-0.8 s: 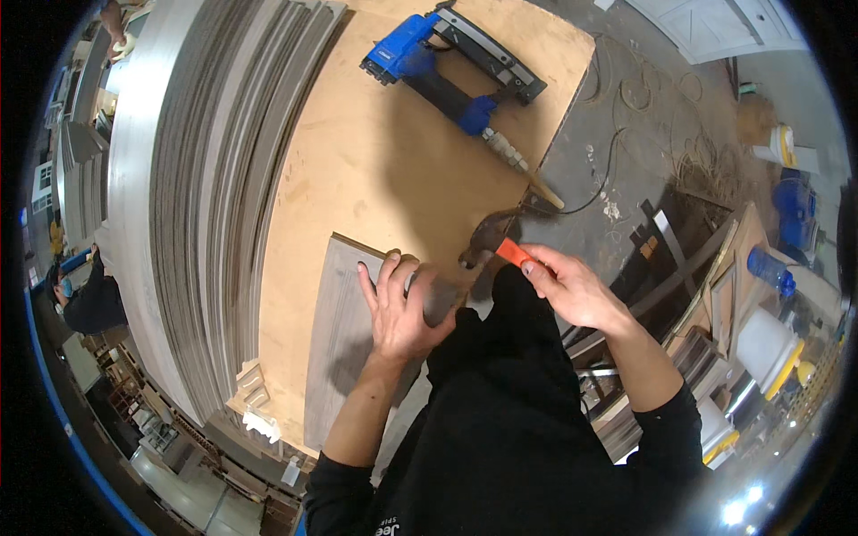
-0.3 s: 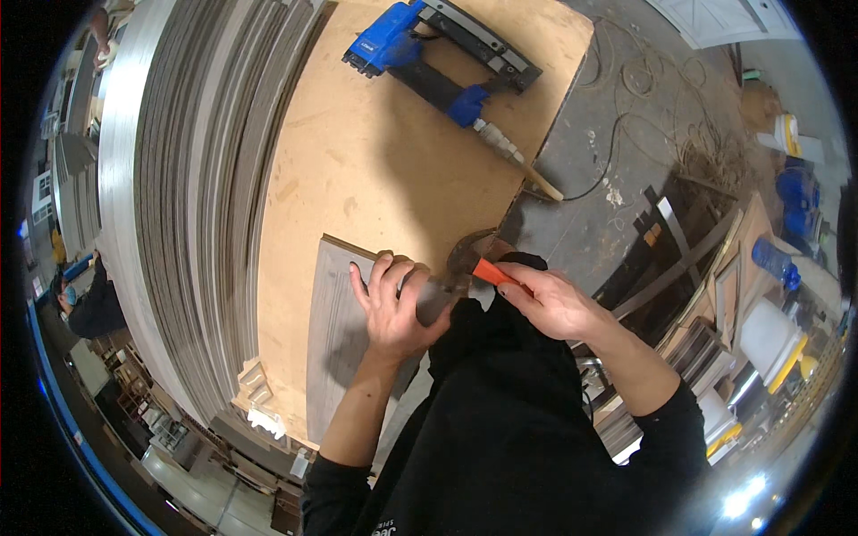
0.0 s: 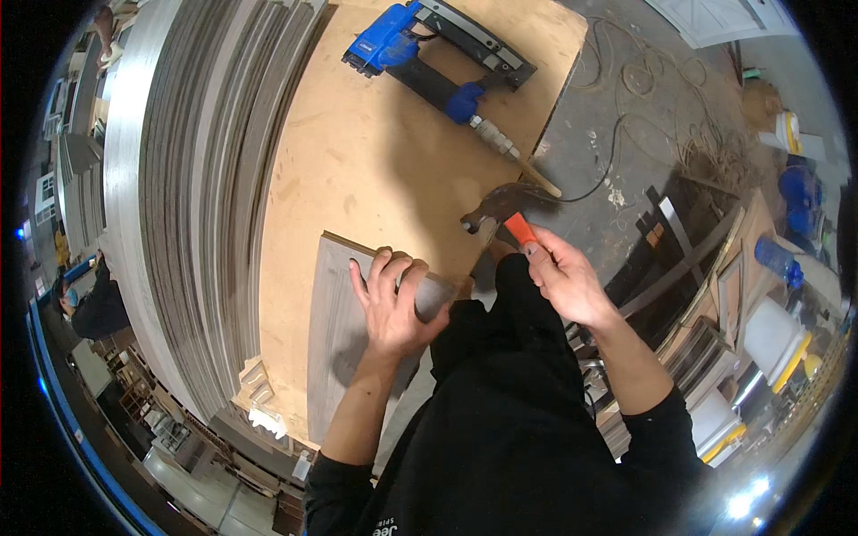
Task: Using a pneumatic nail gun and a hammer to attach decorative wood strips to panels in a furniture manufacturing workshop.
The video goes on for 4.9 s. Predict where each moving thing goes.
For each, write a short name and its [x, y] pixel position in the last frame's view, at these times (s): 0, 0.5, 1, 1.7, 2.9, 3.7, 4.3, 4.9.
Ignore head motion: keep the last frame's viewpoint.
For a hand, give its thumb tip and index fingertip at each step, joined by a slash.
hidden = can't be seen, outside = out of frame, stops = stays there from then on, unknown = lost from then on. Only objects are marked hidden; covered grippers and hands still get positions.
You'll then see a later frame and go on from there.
claw hammer with orange and black handle: [523, 233] [507, 256] [522, 308] [545, 313] [366, 208] stops
grey wood panel with framed trim: [349, 340] [353, 344] [356, 358] [355, 403] [309, 420] [314, 408] [366, 395] [327, 422]
left hand: [439, 305]/[425, 265] [439, 291]/[423, 263] [421, 333]/[403, 307] [363, 435]/[351, 427] [320, 417]/[306, 418] [295, 462]/[299, 460] [339, 446]/[342, 432] [305, 474]/[301, 464]
right hand: [527, 250]/[517, 239] [519, 277]/[514, 260] [525, 339]/[518, 322] [530, 364]/[531, 332] [343, 240]/[328, 180] [403, 190]/[410, 160] [420, 255]/[427, 228] [352, 221]/[344, 169]

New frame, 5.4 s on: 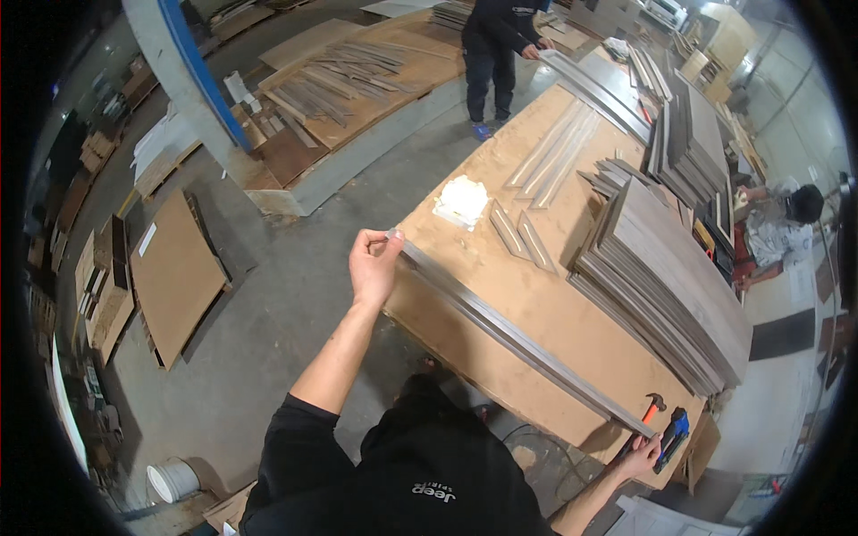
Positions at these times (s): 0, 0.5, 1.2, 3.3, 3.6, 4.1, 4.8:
grey wood panel with framed trim: [520, 343] [540, 351] [530, 343] [311, 535] outside outside outside
left hand: [398, 234]/[389, 239] [376, 218]/[372, 220] [363, 221]/[376, 231] outside outside outside outside
right hand: [659, 436]/[654, 433] [648, 429]/[643, 428] [641, 429]/[639, 419] [290, 384]/[295, 378] [255, 504]/[242, 496] [258, 521]/[243, 512] [277, 474]/[285, 470]

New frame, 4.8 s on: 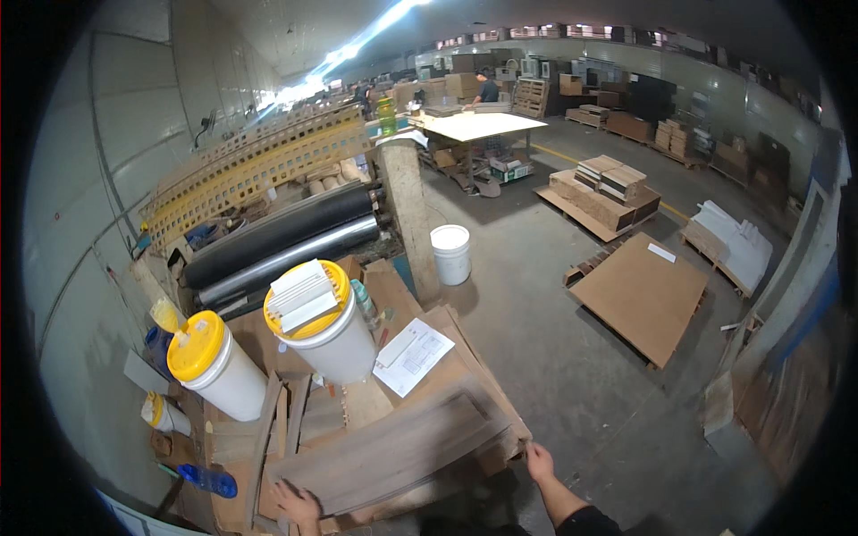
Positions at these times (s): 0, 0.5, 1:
grey wood panel with framed trim: [391, 448] [406, 437] [406, 437]
left hand: [303, 493]/[279, 483] [481, 484]/[469, 460] [586, 501]/[592, 487]
right hand: [528, 443]/[527, 448] outside outside

